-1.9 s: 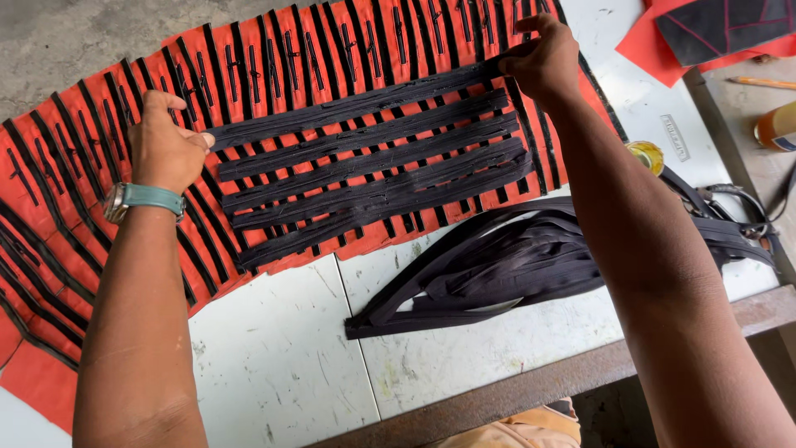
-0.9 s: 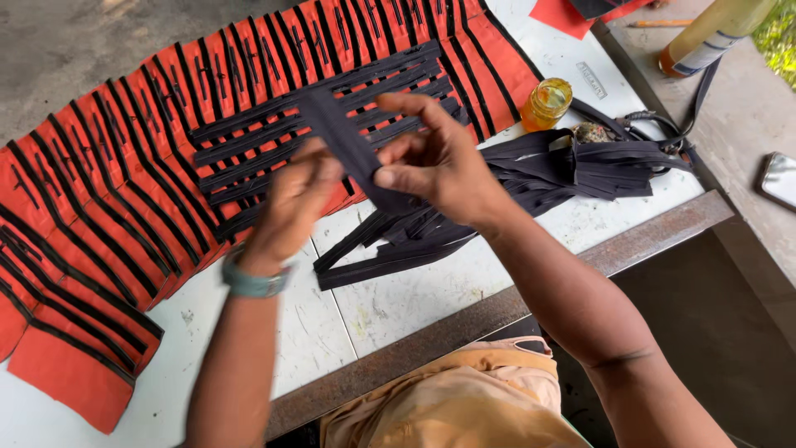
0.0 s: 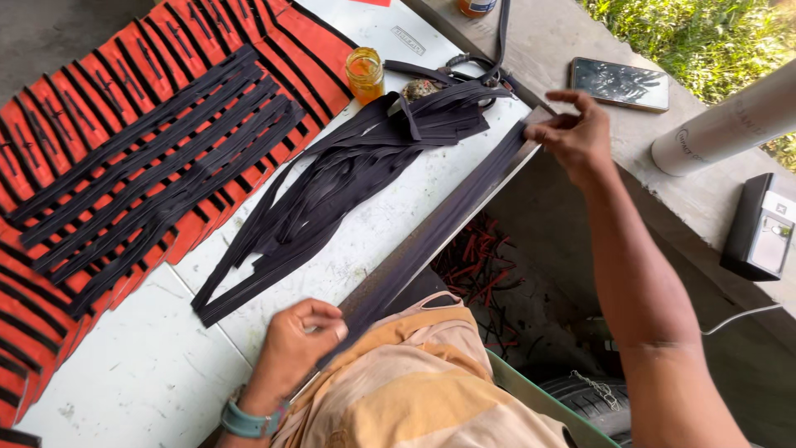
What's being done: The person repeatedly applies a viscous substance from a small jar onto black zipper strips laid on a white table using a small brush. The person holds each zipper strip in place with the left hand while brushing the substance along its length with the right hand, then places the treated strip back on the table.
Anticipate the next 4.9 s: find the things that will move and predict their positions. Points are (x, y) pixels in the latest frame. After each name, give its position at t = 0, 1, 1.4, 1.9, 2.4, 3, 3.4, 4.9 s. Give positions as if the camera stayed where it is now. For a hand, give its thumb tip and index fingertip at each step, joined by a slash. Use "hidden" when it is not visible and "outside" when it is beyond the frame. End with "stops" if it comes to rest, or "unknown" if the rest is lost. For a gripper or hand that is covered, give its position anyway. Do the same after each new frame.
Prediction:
left hand: (344, 325)/(342, 313) (329, 334)/(328, 325) (323, 329)/(315, 321) (340, 336)/(333, 327) (338, 332)/(332, 322) (319, 323)/(312, 314) (322, 325)/(315, 316) (330, 330)/(325, 327)
right hand: (530, 126)/(549, 94) (523, 136)/(531, 93) (512, 135)/(529, 76) (404, 89)/(362, 67) (404, 88)/(365, 77) (534, 206)/(529, 137) (527, 201)/(516, 136) (467, 270)/(448, 221)

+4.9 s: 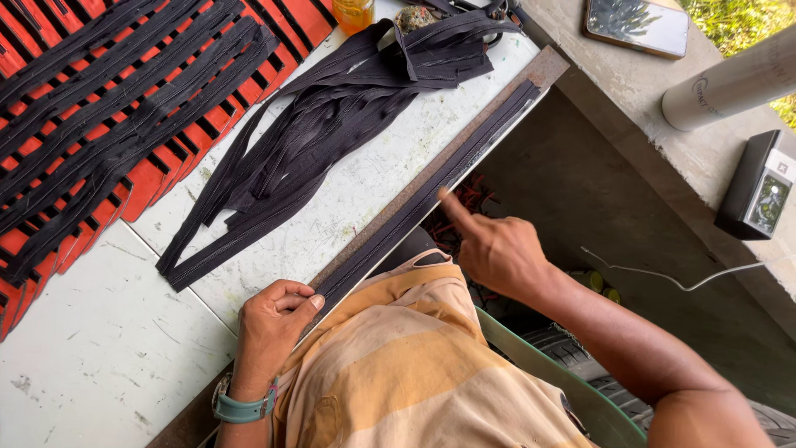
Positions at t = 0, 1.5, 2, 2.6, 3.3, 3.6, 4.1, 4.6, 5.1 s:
black zipper strip: (427, 194) (414, 198) (423, 193) (414, 196) (413, 194) (409, 193) (413, 198) (417, 190) (425, 193)
left hand: (319, 298)/(313, 294) (316, 292)/(303, 280) (320, 299)/(304, 280) (312, 301)/(294, 282) (311, 298)/(291, 280) (311, 300)/(291, 280) (311, 300)/(293, 282) (314, 297)/(296, 279) (318, 295)/(301, 278)
right hand: (468, 241)/(453, 189) (453, 96)/(408, 28) (462, 267)/(447, 181) (405, 301)/(366, 255) (385, 312)/(355, 279) (385, 307)/(349, 277) (410, 285)/(380, 251) (394, 297)/(362, 270) (435, 267)/(415, 221)

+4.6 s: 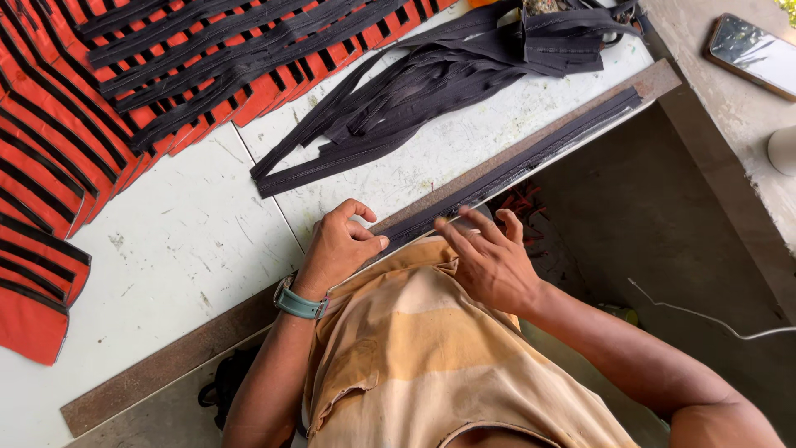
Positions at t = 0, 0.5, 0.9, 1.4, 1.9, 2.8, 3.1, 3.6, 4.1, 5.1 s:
black zipper strip: (510, 168) (516, 173) (516, 173) (564, 138) outside (518, 177) (521, 175) (507, 175) (525, 173) (518, 162)
left hand: (384, 242)/(371, 221) (388, 241)/(376, 221) (389, 243)/(378, 223) (419, 221)/(423, 196) (783, 114)/outside (414, 229)/(402, 184) (408, 243)/(394, 192) (402, 241)/(390, 205) (402, 234)/(393, 205) (389, 233)/(374, 204)
right hand: (459, 262)/(443, 225) (499, 249)/(496, 198) (506, 239)/(495, 203) (514, 226)/(503, 154) outside (650, 115)/(695, 84) (654, 75)/(732, 3) outside (603, 6)/outside (628, 179)/(638, 107)

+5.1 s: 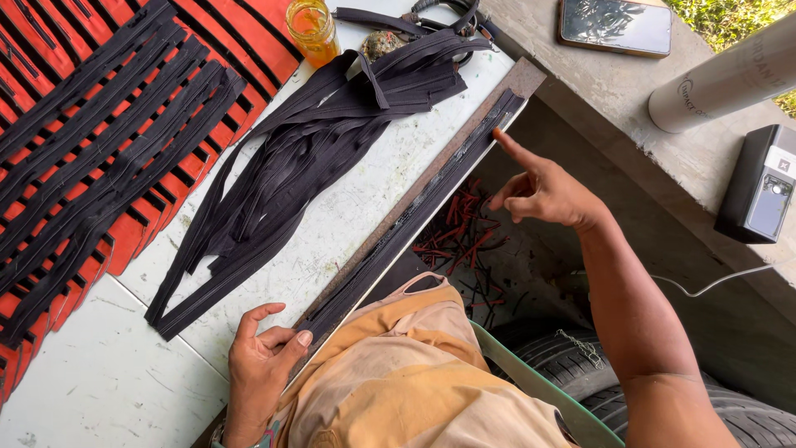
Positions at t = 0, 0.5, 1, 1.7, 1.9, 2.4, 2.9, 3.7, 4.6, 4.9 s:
black zipper strip: (413, 214) (412, 215) (409, 223) (411, 235) (407, 230) (396, 229) (407, 220) stops
right hand: (514, 203)/(500, 130) (479, 251)/(445, 192) (442, 295)/(423, 224) (364, 60)/(336, 29) (345, 63)/(327, 48) (412, 309)/(401, 210) (401, 328)/(371, 279) (372, 360)/(330, 324) (434, 290)/(401, 240) (531, 152)/(515, 120)

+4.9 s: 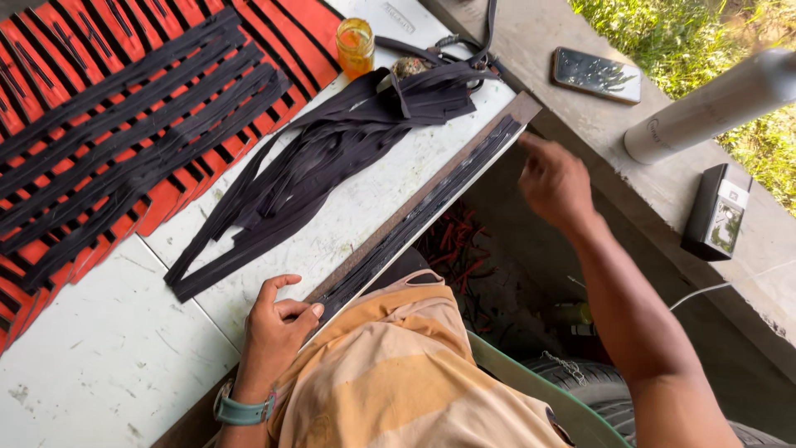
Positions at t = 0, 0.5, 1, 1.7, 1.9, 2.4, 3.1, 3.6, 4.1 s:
black zipper strip: (417, 217) (432, 221) (278, 57) (102, 69) (106, 50) stops
black zipper strip: hidden hidden hidden hidden hidden (200, 186) (374, 237) (403, 207) (402, 220)
left hand: (319, 306)/(298, 279) (327, 310)/(307, 282) (89, 283)/(44, 250) outside outside (158, 167)/(159, 162) (298, 268)/(302, 258) (298, 304)/(298, 294) (305, 312)/(291, 307)
right hand: (532, 165)/(520, 136) (529, 133)/(521, 101) outside outside outside (206, 161)/(155, 127) (442, 218)/(401, 174) (512, 127)/(521, 92) (498, 136)/(518, 87)

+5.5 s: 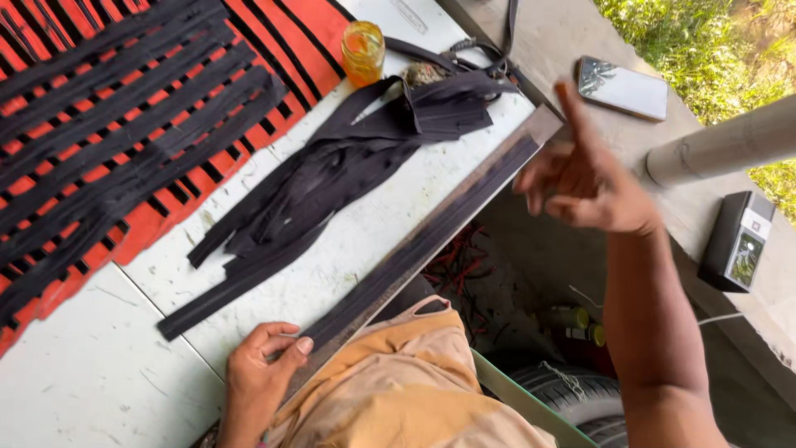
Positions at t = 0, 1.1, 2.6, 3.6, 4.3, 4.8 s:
black zipper strip: (420, 243) (426, 242) (420, 251) (407, 259) stops
left hand: (308, 343)/(298, 332) (313, 352)/(302, 341) (316, 359)/(305, 343) (302, 361)/(295, 343) stops
right hand: (555, 207)/(557, 83) (509, 260)/(490, 191) (462, 291)/(439, 254) (420, 97)/(371, 79) (442, 349)/(420, 260) (427, 353)/(412, 268)

